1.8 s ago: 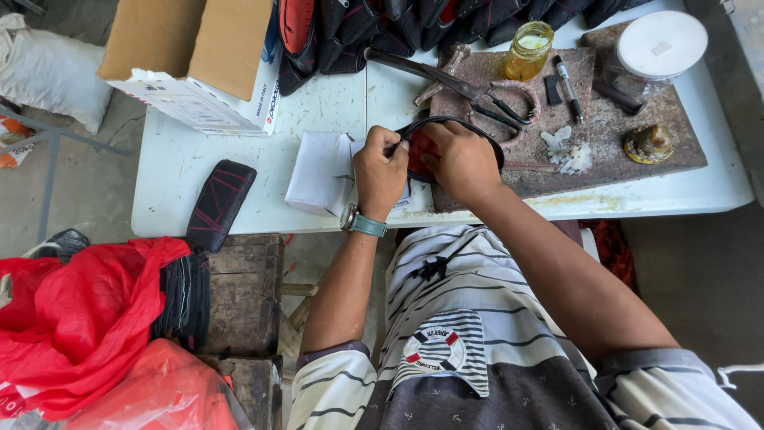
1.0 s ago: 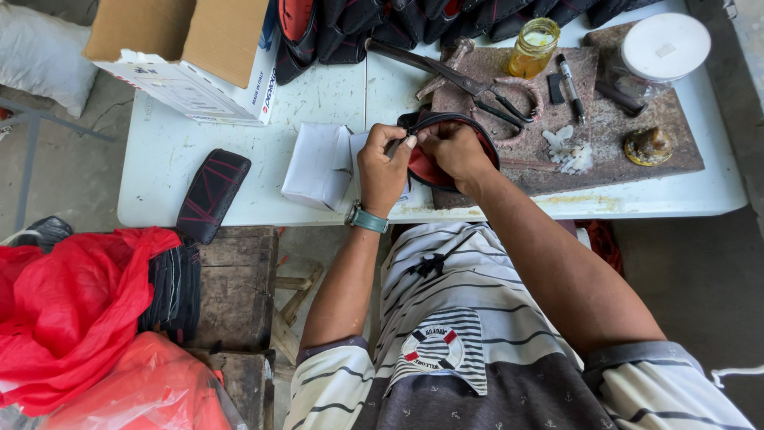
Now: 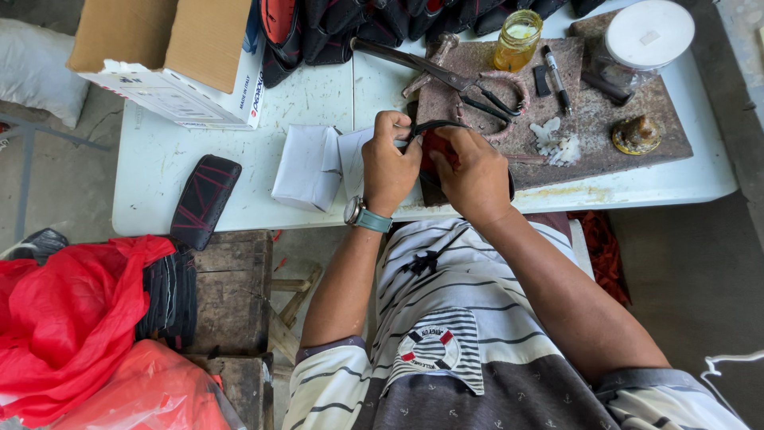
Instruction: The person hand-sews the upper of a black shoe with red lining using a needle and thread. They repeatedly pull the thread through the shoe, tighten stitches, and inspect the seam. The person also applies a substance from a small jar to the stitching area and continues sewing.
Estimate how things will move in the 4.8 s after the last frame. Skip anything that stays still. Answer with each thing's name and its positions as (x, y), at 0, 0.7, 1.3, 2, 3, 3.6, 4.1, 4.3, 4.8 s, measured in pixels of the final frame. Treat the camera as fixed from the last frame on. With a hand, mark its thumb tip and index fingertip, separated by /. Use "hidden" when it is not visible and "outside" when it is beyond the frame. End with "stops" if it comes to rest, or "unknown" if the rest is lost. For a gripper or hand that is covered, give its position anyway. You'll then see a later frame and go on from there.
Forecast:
black zip pouch with red lining: (456, 159) (458, 160) (455, 161) (455, 159) (465, 159) (451, 143) (451, 150) (449, 152) (445, 155)
left hand: (419, 137)/(402, 118) (421, 142)/(405, 125) (419, 141)/(401, 123) (417, 136)/(399, 117) (427, 140)/(411, 123) (408, 121)/(401, 113) (408, 133)/(402, 122) (405, 135)/(398, 128) (400, 137)/(389, 131)
right hand: (435, 153)/(443, 130) (432, 147)/(436, 137) (434, 147)/(437, 145) (436, 159)/(440, 144) (430, 149)/(433, 136) (532, 89)/(528, 46) (531, 99)/(523, 64) (538, 88)/(527, 45) (553, 83)/(542, 48)

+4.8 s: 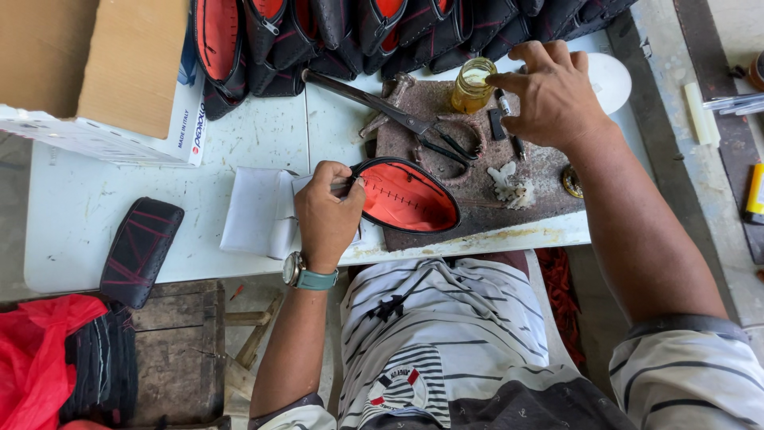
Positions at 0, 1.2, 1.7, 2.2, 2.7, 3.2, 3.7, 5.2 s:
black zip pouch with red lining: (406, 196) (411, 202) (415, 207) (413, 204) (415, 209) (416, 208) (415, 207) (406, 211)
left hand: (359, 179)/(347, 173) (367, 192)/(350, 184) (368, 195)/(353, 188) (367, 194)/(348, 184) (369, 196)/(352, 190) (369, 199)/(350, 185) (366, 188)/(354, 182) (365, 199)/(347, 190)
right hand: (506, 119)/(495, 84) (377, 206)/(376, 189) (380, 217)/(377, 190) (384, 223)/(379, 189) (382, 222)/(379, 195) (392, 197)/(390, 196) (553, 103)/(528, 63) (410, 243)/(390, 200)

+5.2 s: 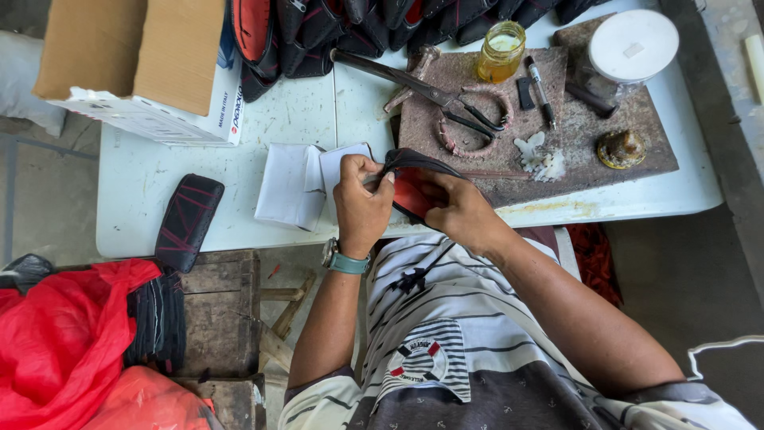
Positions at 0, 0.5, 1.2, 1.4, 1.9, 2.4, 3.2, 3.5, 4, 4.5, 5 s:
left hand: (390, 174)/(372, 165) (392, 178)/(375, 171) (388, 180)/(373, 170) (391, 180)/(374, 169) (393, 181)/(376, 167) (398, 181)/(380, 166) (393, 165)/(373, 149) (391, 172)/(370, 157) (389, 167)/(365, 151) (387, 175)/(370, 164) (391, 183)/(378, 168)
right hand: (434, 217)/(415, 176) (422, 221)/(402, 175) (395, 202)/(401, 175) (400, 189)/(402, 180) (407, 178)/(408, 176) (422, 179)/(416, 182) (547, 63)/(518, 33) (533, 55)/(508, 57) (578, 60)/(529, 43) (406, 201)/(411, 167) (402, 177)/(399, 168)

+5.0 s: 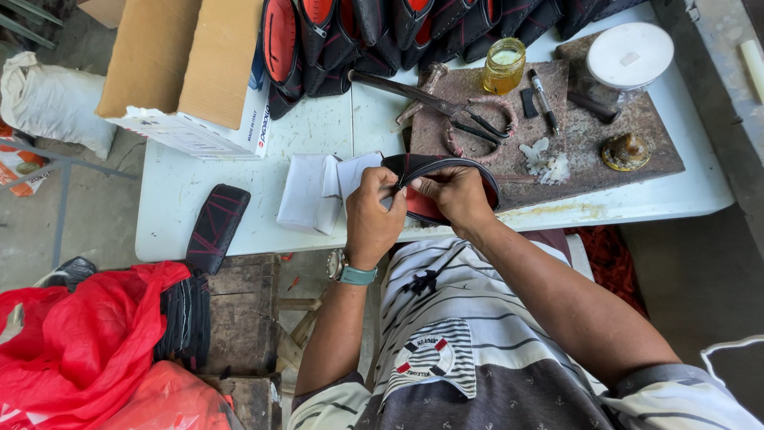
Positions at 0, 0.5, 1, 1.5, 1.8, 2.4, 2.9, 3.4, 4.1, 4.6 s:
black zip pouch with red lining: (442, 188) (446, 185) (444, 183) (461, 196) (463, 191) (459, 195) (434, 192) (377, 115) (353, 125) (356, 124)
left hand: (404, 189)/(391, 175) (408, 172)/(391, 149) (408, 161)/(391, 140) (436, 160)/(416, 136) (430, 157)/(419, 138) (428, 169)/(419, 149) (407, 148)/(398, 122) (343, 101)/(324, 87) (336, 123)/(323, 119) (261, 238)/(199, 212)
right hand: (414, 184)/(412, 177) (424, 172)/(419, 173) (419, 167)/(411, 170) (445, 203)/(460, 194) (440, 199)/(447, 169) (436, 169)/(429, 168) (440, 181)/(430, 183) (571, 192)/(579, 123) (535, 190)/(541, 126) (572, 179)/(583, 124)

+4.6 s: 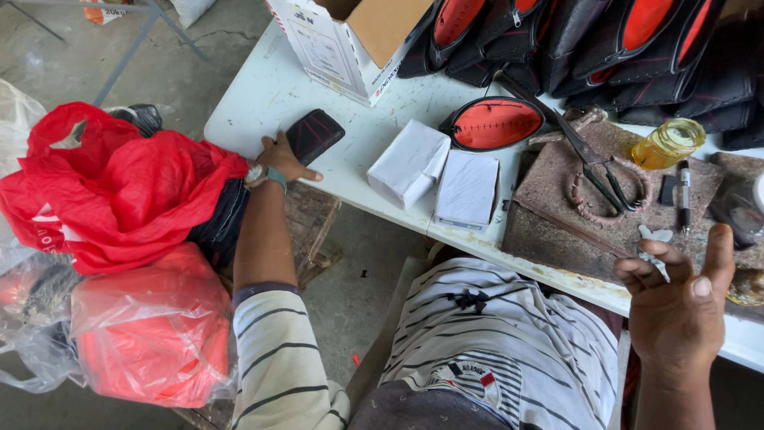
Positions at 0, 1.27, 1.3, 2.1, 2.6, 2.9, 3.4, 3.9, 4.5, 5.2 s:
black zip pouch with red stitching: (306, 141) (534, 164) (532, 163) (575, 157) (572, 151) (612, 204) (657, 253) (603, 216) stops
left hand: (324, 177)/(279, 124) (518, 149)/(535, 146) (521, 152)/(531, 144) (583, 184)/(545, 138) (588, 177)/(539, 129) (592, 206)/(591, 206) (566, 234)/(612, 187) (546, 206)/(546, 192) (550, 199)/(547, 185) (559, 227)/(556, 210)
right hand: (691, 282)/(717, 237) (693, 210)/(672, 169) (692, 211)/(671, 170) (712, 225)/(698, 159) (690, 199)/(642, 171) outside outside/(753, 226) outside/(726, 240) (613, 250)/(695, 221) (628, 243)/(654, 228)

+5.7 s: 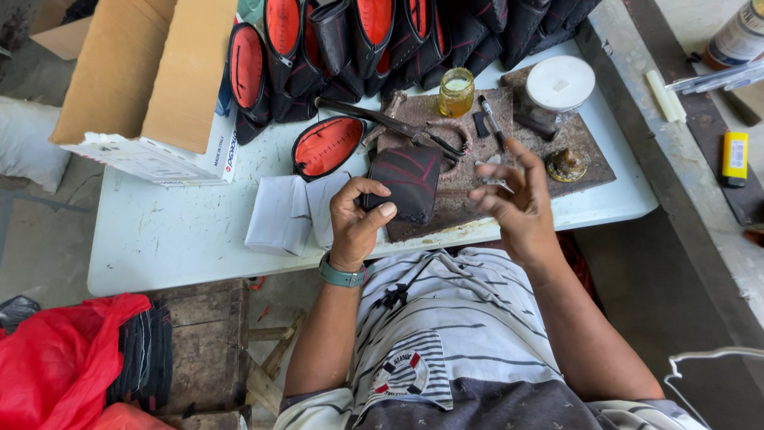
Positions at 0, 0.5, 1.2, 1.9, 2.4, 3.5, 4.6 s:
black zip pouch with red stitching: (403, 184) (407, 180) (407, 193) (392, 173) (419, 215) (400, 261) (411, 252)
glue-crusted jar lid with knob: (566, 164) (566, 164) (566, 164) (566, 164) (566, 164) (502, 94) (450, 77)
left hand: (390, 206)/(383, 195) (390, 210)/(385, 199) (370, 204)/(377, 188) (407, 197)/(379, 168) (410, 254)/(400, 180) (400, 249)/(366, 197) (411, 238)/(372, 189)
right hand: (485, 201)/(510, 140) (454, 208)/(454, 211) (457, 197)/(453, 202) (436, 258)/(480, 153) (450, 260)/(463, 139) (490, 116)/(516, 42) (453, 113)/(494, 40)

